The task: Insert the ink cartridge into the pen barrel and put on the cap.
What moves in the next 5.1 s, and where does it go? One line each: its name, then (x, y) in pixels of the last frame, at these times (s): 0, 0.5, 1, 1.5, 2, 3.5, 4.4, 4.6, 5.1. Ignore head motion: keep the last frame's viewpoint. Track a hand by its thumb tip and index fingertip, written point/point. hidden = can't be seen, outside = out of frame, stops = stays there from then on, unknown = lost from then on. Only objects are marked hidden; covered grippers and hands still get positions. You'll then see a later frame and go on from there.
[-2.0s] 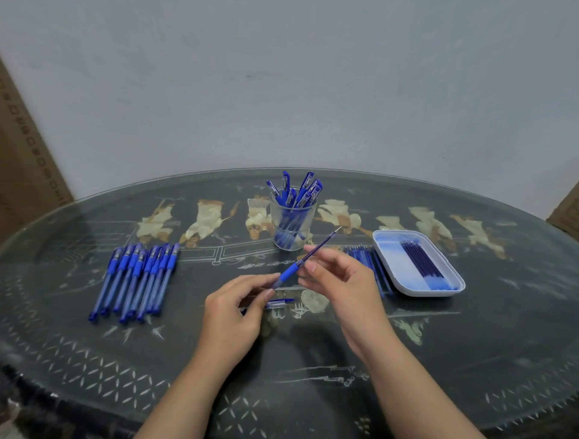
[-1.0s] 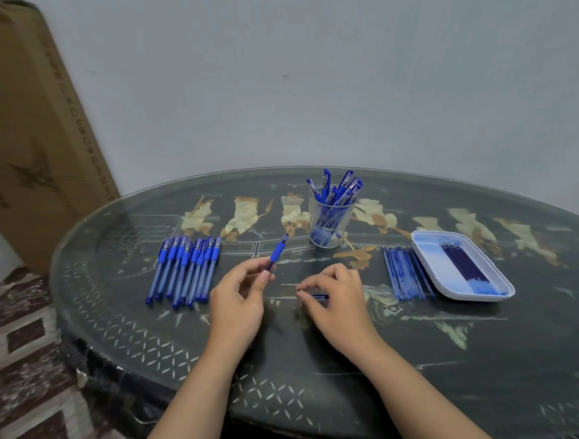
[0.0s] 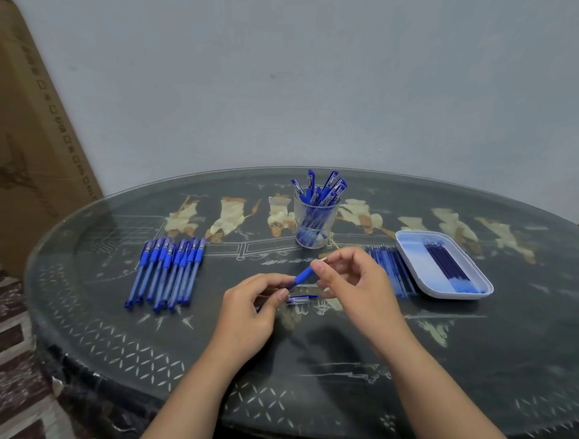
blue pen with rubber grip: (289, 287) (289, 285) (289, 285) (290, 285) (290, 287) (297, 285) (294, 275) (323, 220) (332, 160)
clear and blue pen cap: (301, 299) (301, 299) (301, 299) (301, 299) (301, 299) (328, 257) (323, 250) (350, 195) (349, 136)
left hand: (281, 295)/(297, 284) (280, 295)/(295, 284) (279, 295)/(294, 283) (282, 295)/(295, 284) (281, 296)/(297, 278) (284, 298)/(301, 278) (286, 290)/(294, 274) (258, 274)/(261, 260) (250, 271)/(252, 260)
right hand: (313, 266)/(321, 265) (321, 264)/(324, 262) (318, 270)/(314, 257) (315, 267)/(316, 261) (320, 270)/(315, 262) (326, 264)/(329, 248) (320, 255)/(327, 244) (345, 201)/(353, 188) (350, 139)/(351, 128)

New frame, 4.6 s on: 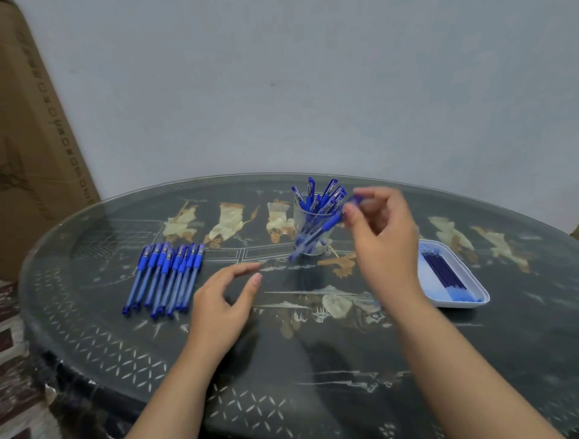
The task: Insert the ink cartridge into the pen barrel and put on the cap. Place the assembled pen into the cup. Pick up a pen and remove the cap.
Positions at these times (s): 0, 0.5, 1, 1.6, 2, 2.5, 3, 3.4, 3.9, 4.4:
blue pen with rubber grip: (324, 228) (333, 168) (319, 196) (310, 221) hidden hidden hidden hidden hidden hidden
clear and blue pen cap: (351, 204) (350, 145) (328, 175) hidden hidden hidden hidden hidden hidden hidden
blue pen with rubber grip: (193, 278) (193, 278) (193, 278) (193, 278) (193, 278) (193, 278) (187, 275) (215, 266) (328, 319) (342, 320)
clear and blue pen cap: hidden hidden hidden hidden hidden (195, 252) (194, 253) (206, 245) (297, 316) (313, 319)
left hand: (258, 281)/(262, 267) (249, 278)/(252, 266) (249, 277)/(252, 268) (249, 276)/(252, 268) (217, 271)/(221, 261) (154, 290)/(148, 271) (163, 292)/(151, 269) (159, 292)/(150, 268) (292, 324)/(302, 312) (316, 322)/(322, 312)
right hand: (346, 210)/(354, 197) (351, 148)/(352, 138) (326, 175)/(329, 172) (302, 195)/(304, 193) (287, 229)/(284, 222) (197, 280)/(200, 275) (200, 273)/(201, 275) (233, 271)/(225, 279) (346, 322)/(320, 310) (341, 323)/(328, 306)

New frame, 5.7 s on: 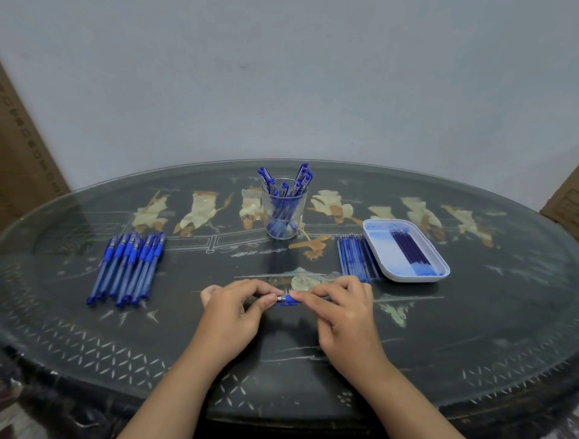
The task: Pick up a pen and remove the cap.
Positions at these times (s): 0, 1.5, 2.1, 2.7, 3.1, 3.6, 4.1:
blue pen with rubber grip: (303, 300) (308, 291) (315, 288) stops
small metal pen tip: (280, 298) (283, 288) (287, 284) (286, 284) (285, 285) (281, 281) (242, 291)
left hand: (275, 295)/(282, 282) (282, 292)/(284, 289) (292, 293)/(288, 278) (293, 291)/(293, 273) (292, 286)/(285, 282) (278, 286)/(289, 272) (241, 298)/(243, 294)
right hand: (321, 306)/(294, 293) (313, 293)/(300, 281) (317, 289)/(304, 280) (316, 291)/(304, 279) (315, 291)/(303, 280) (315, 291)/(305, 279) (319, 290)/(308, 276)

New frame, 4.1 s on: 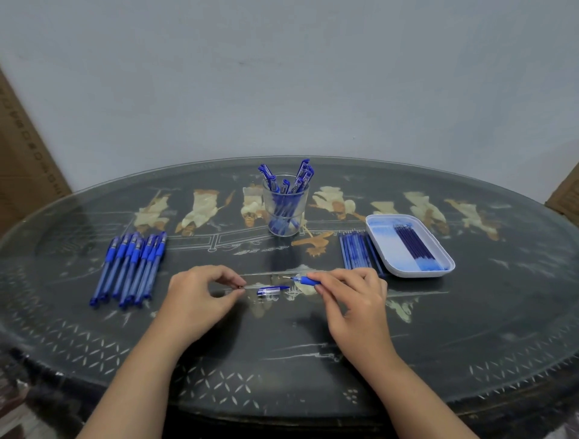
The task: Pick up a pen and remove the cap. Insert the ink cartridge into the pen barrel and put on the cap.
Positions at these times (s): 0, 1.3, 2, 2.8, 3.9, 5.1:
blue pen with rubber grip: (318, 283) (306, 291) (312, 293) (240, 251) (242, 253) (274, 263)
empty ink cartridge: (290, 278) (327, 253) (341, 257) (338, 257) (351, 263) hidden
left hand: (243, 297)/(245, 292) (304, 313)/(303, 292) (303, 316)/(310, 294) (242, 273)/(239, 253) (245, 274)/(242, 254) (272, 289)/(274, 269)
right hand: (322, 287)/(310, 273) (324, 262)/(324, 248) (347, 257)/(350, 241) (337, 243)/(329, 233) (350, 247)/(337, 240) (409, 248)/(393, 242)

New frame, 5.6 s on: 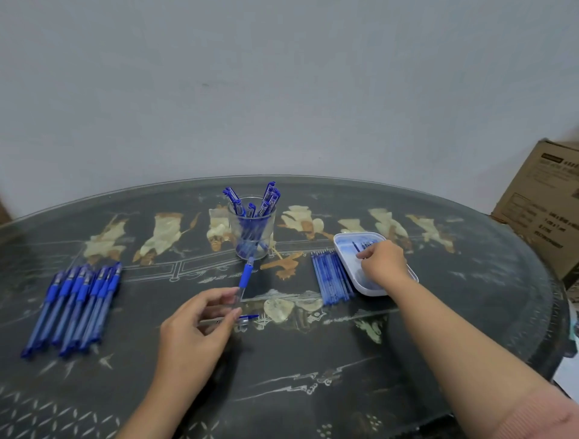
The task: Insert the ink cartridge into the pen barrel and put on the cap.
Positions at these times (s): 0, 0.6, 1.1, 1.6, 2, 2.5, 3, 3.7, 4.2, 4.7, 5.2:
blue pen with rubber grip: (241, 292) (237, 298) (250, 313) (251, 313) (251, 312) (242, 306) (189, 288) (224, 296) (231, 299) stops
small metal pen tip: hidden hidden hidden hidden hidden hidden (214, 328) (259, 269) (260, 274) stops
full blue ink cartridge: (360, 253) (282, 276) (311, 252) (311, 251) (305, 244) (261, 265) (200, 254) hidden hidden hidden hidden
left hand: (239, 320)/(240, 298) (237, 323)/(239, 302) (241, 328)/(251, 308) (242, 329)/(252, 309) (243, 329)/(253, 308) (239, 324)/(244, 303) (187, 305)/(189, 289) (208, 311)/(226, 292) (217, 314)/(234, 295) stops
right hand: (372, 262)/(359, 259) (279, 287)/(277, 259) (303, 259)/(307, 237) (304, 258)/(311, 238) (294, 260)/(302, 242) (260, 279)/(252, 271) (214, 334)/(217, 326) (266, 272)/(259, 263) (252, 280)/(261, 270) (255, 279)/(258, 276) (255, 277)/(257, 268)

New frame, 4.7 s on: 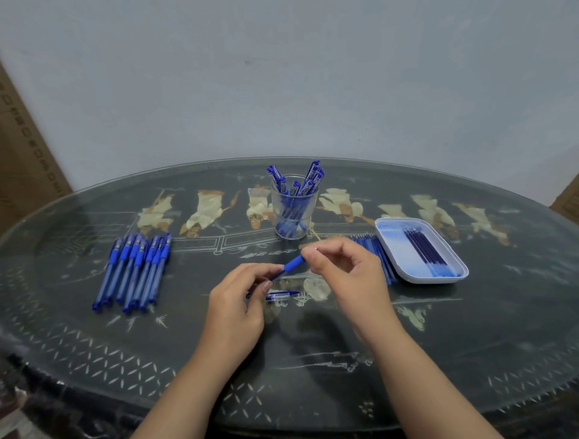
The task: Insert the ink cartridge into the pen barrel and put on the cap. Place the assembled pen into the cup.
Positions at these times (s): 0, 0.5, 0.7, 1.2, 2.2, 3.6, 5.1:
blue pen with rubber grip: (278, 274) (278, 274) (280, 274) (272, 271) (294, 284) (294, 280) (291, 196)
clear and blue pen cap: (283, 295) (283, 295) (283, 295) (283, 295) (332, 225) (309, 245) hidden
left hand: (263, 287)/(282, 270) (264, 285)/(281, 269) (266, 287)/(284, 271) (257, 283)/(275, 266) (287, 302)/(296, 284) (285, 302)/(294, 282) (242, 272)/(242, 264)
right hand: (302, 254)/(305, 252) (303, 252)/(304, 244) (301, 253)/(310, 259) (304, 249)/(301, 246) (341, 232)/(348, 214) (307, 255)/(319, 257) (295, 167)/(293, 160)

